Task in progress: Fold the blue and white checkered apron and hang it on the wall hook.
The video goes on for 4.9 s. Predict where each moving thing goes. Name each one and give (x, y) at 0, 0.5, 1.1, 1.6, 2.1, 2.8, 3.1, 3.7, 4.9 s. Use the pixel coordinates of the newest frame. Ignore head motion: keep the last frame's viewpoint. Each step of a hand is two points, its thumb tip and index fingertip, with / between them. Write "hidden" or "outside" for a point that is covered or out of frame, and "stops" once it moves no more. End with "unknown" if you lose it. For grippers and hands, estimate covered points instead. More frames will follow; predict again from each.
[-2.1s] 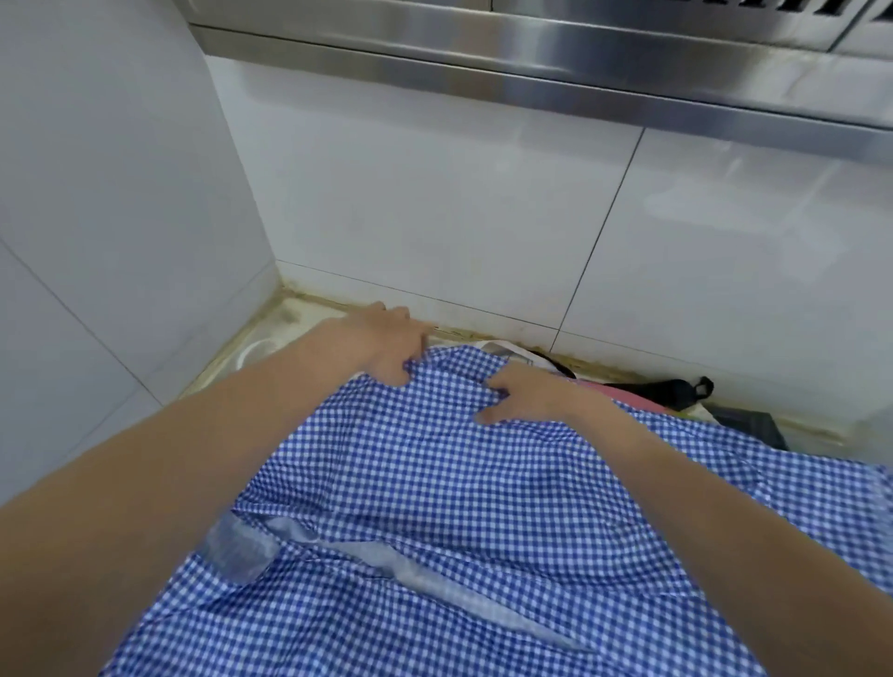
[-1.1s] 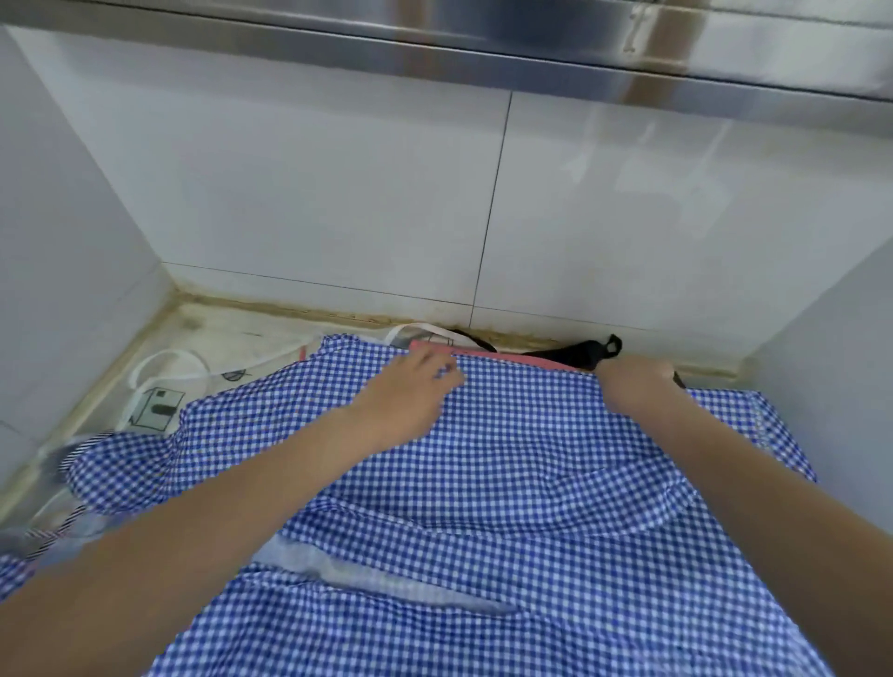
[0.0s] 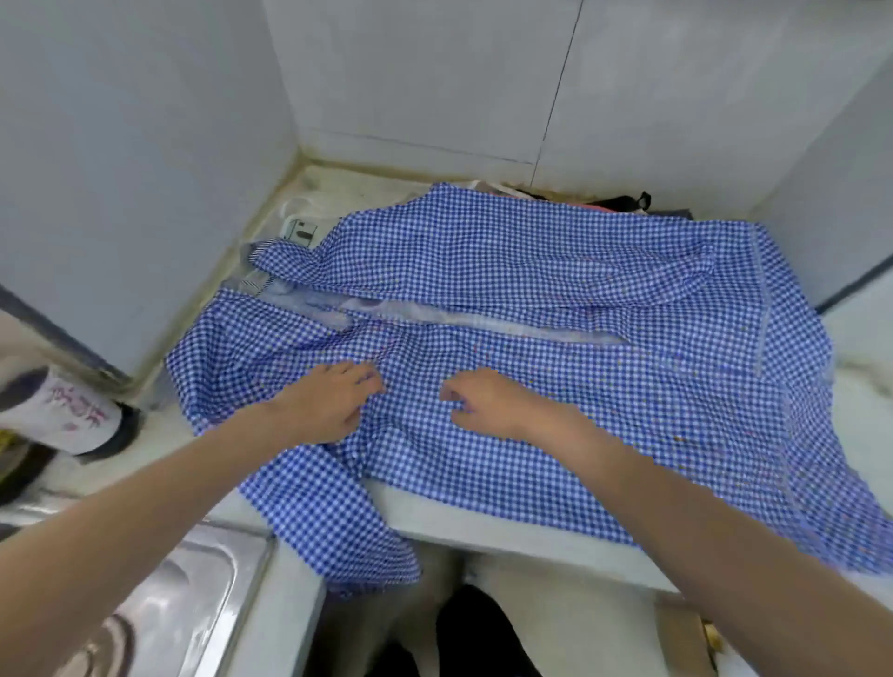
blue and white checkered apron: (530, 356) (508, 382) (526, 363) (531, 366) (539, 362) (518, 356) (523, 364) (521, 367) (533, 365)
left hand: (365, 411)/(388, 385) (351, 449)/(343, 456) (357, 461)/(361, 394) (354, 328)/(335, 320) (329, 336)/(344, 322) (396, 476)/(422, 385) (415, 476)/(433, 393) (400, 496)/(389, 418) (363, 423)/(358, 437)
right hand: (450, 413)/(443, 396) (342, 552)/(342, 501) (590, 400)/(586, 381) (554, 387)/(590, 394) (492, 376)/(474, 349) (485, 397)/(485, 376) (610, 404)/(605, 389) (559, 471)/(588, 425) (602, 520)/(568, 456)

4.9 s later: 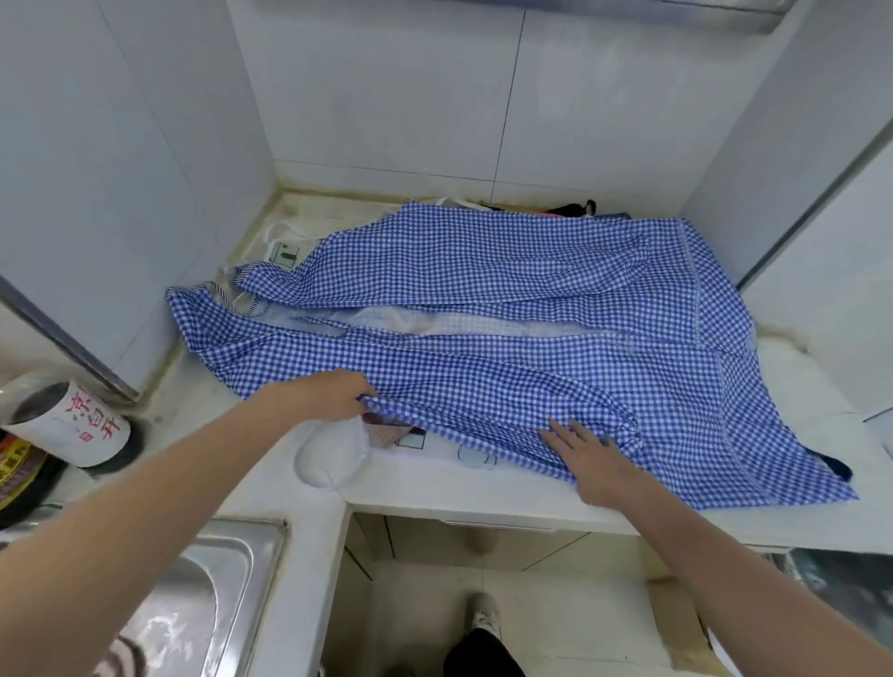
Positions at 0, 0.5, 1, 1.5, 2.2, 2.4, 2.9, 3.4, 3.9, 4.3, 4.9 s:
blue and white checkered apron: (509, 342) (514, 306) (520, 267) (522, 281) (528, 277) (526, 277) (527, 279) (537, 225) (504, 356) (503, 423) (538, 444)
left hand: (364, 405)/(360, 419) (379, 329)/(375, 334) (394, 211)/(379, 205) (432, 197)/(426, 198) (467, 204)/(464, 204) (465, 208)/(461, 203) (488, 204)/(483, 211) (488, 148)/(473, 151) (487, 403)/(493, 378) (467, 504)/(461, 486) (541, 364)/(550, 360)
right hand: (582, 473)/(548, 421) (653, 364)/(647, 370) (598, 229)/(588, 226) (593, 232)/(593, 232) (669, 208)/(672, 216) (666, 203)/(657, 200) (640, 234)/(636, 232) (695, 163)/(699, 144) (755, 353)/(761, 351) (754, 496)/(729, 457) (756, 420)/(759, 400)

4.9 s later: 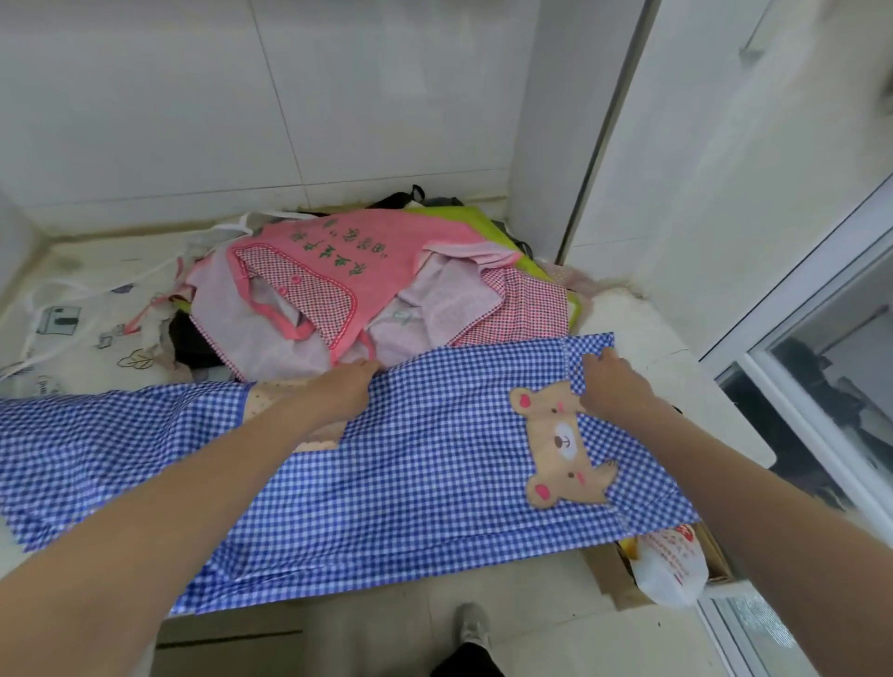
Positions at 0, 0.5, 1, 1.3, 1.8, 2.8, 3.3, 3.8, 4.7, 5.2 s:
blue and white checkered apron: (377, 475) (397, 472) (394, 463) (410, 457) (412, 450) (374, 449) (361, 454) (325, 459) (263, 486) (204, 480)
left hand: (365, 386)/(382, 377) (399, 375)/(397, 373) (372, 369)/(371, 358) (430, 336)/(428, 347) (406, 338)/(419, 335) (451, 501)/(444, 485) (456, 534)/(448, 513) (329, 484)/(344, 446) outside outside
right hand: (585, 389)/(587, 367) (608, 335)/(600, 329) (629, 312)/(623, 305) (585, 328)/(572, 326) (633, 313)/(627, 306) (592, 446)/(569, 435) (603, 481)/(588, 475) (404, 479)/(381, 444) (4, 459)/(32, 415) (24, 356)/(23, 355)

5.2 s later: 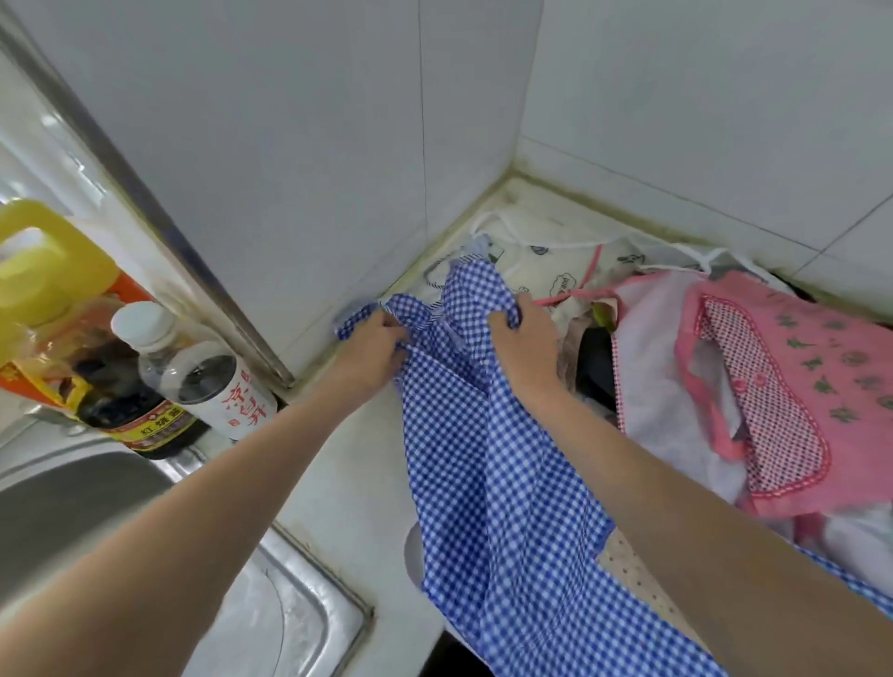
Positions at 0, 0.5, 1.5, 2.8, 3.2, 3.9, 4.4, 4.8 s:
blue and white checkered apron: (558, 551) (552, 530) (528, 482) (539, 477) (539, 504) (667, 595) (695, 661) (708, 647)
left hand: (408, 346)/(408, 333) (370, 371)/(387, 365) (414, 304)/(398, 284) (398, 278)/(410, 260) (444, 363)/(409, 327) (455, 448)/(422, 442) (465, 525)/(451, 529) (505, 539)/(508, 531)
right hand: (495, 313)/(508, 324) (426, 346)/(434, 323) (421, 257)/(422, 261) (408, 294)/(414, 298) (420, 282)/(438, 250) (451, 575)/(455, 519) (483, 611)/(486, 545) (513, 588)/(516, 531)

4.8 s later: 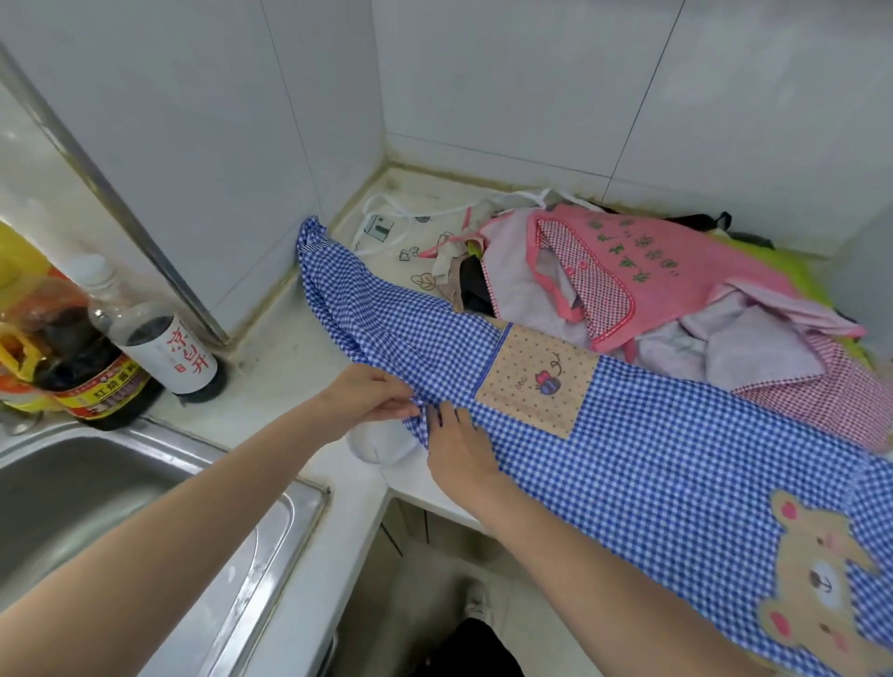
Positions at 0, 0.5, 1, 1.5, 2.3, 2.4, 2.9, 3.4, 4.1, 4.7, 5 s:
blue and white checkered apron: (565, 426) (558, 401) (541, 381) (537, 371) (556, 376) (557, 373) (555, 371) (528, 382) (549, 390) (614, 418) (613, 428)
left hand: (414, 392)/(417, 390) (437, 374)/(436, 368) (466, 295)/(440, 311) (504, 293)/(496, 281) (543, 322)/(535, 320) (544, 321)/(538, 317) (541, 315)/(533, 312) (623, 448)/(626, 401) (656, 453)/(669, 411) (779, 458)/(775, 451) (841, 498)/(824, 488)
right hand: (435, 440)/(430, 403) (487, 454)/(481, 433) (618, 394)/(623, 399) (619, 375)/(639, 379) (663, 375)/(662, 370) (668, 382)/(660, 369) (648, 374)/(655, 366) (623, 398)/(622, 397) (850, 524)/(860, 529) (859, 533)/(837, 534) (882, 532)/(881, 532)

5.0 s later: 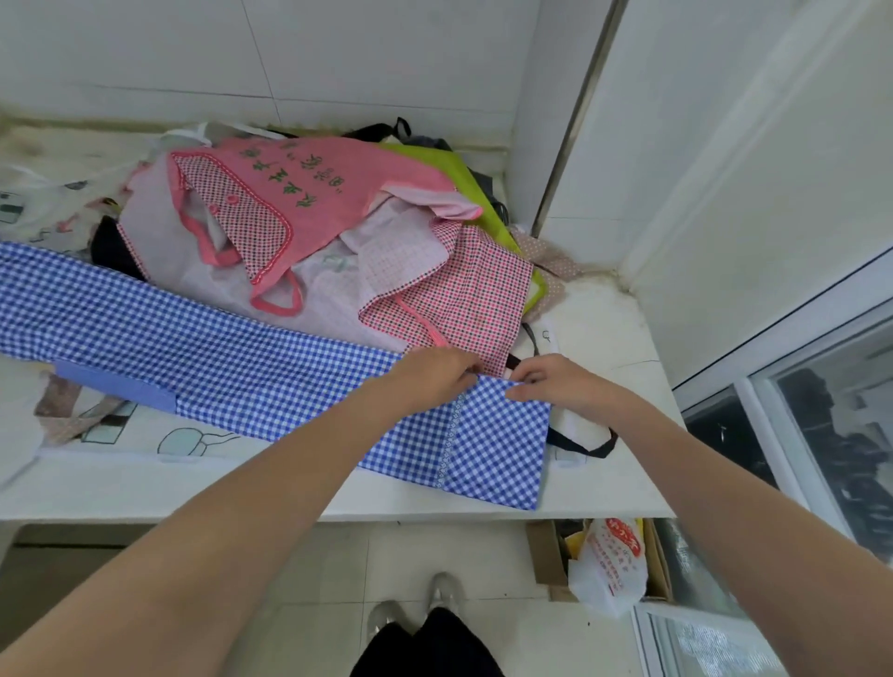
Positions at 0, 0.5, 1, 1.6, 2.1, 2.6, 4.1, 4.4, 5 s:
blue and white checkered apron: (237, 374) (243, 366) (252, 370) (239, 380) (251, 392) (254, 391) (221, 398) (222, 398) (214, 393)
left hand: (476, 373)/(476, 368) (479, 429)/(477, 393) (435, 460)/(425, 421) (416, 467)/(412, 482) (414, 452)/(430, 465) (394, 448)/(382, 446) (339, 500)/(342, 494) (329, 482)/(299, 484) (337, 465)/(274, 455)
right hand: (501, 393)/(505, 393) (494, 388)/(486, 375) (497, 379)/(465, 380) (448, 411)/(428, 400) (438, 397)/(470, 409) (429, 404)/(470, 405) (381, 407)/(413, 418) (366, 404)/(391, 408) (330, 401)/(338, 393)

